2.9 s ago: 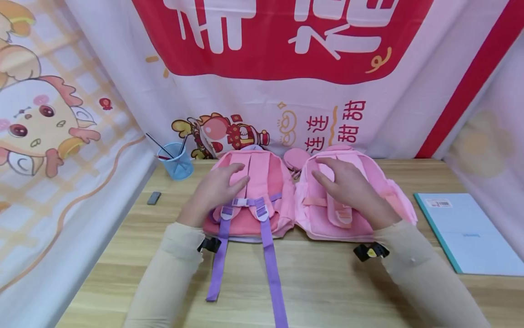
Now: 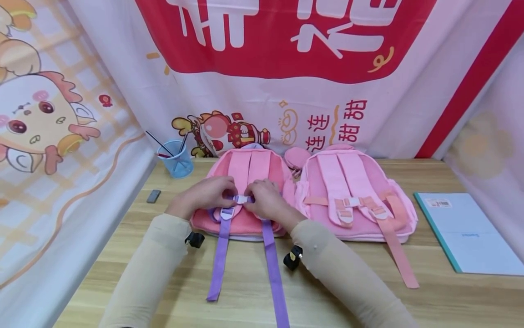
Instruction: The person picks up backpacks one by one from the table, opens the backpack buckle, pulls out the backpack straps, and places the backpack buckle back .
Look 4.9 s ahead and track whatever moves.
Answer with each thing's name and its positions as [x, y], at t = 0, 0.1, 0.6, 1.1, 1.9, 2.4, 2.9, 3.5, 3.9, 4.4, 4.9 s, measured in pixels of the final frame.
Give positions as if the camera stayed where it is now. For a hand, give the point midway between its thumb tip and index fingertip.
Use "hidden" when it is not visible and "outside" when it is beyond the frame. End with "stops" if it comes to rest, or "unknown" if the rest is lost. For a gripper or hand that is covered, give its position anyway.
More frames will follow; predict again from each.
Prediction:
right hand: [241, 201] [241, 201] [242, 199] [242, 197] [243, 197] [243, 198] [244, 197] [243, 193] [244, 191] [246, 190] [250, 192]

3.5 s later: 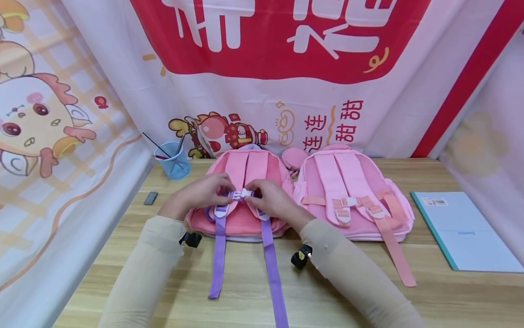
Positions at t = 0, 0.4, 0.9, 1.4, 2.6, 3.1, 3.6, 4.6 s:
left hand: [231, 198] [231, 198] [231, 198] [230, 198] [229, 197] [229, 194] [227, 191] [225, 186]
right hand: [241, 194] [242, 192] [244, 191] [248, 193] [252, 202] [246, 197] [237, 196] [234, 191]

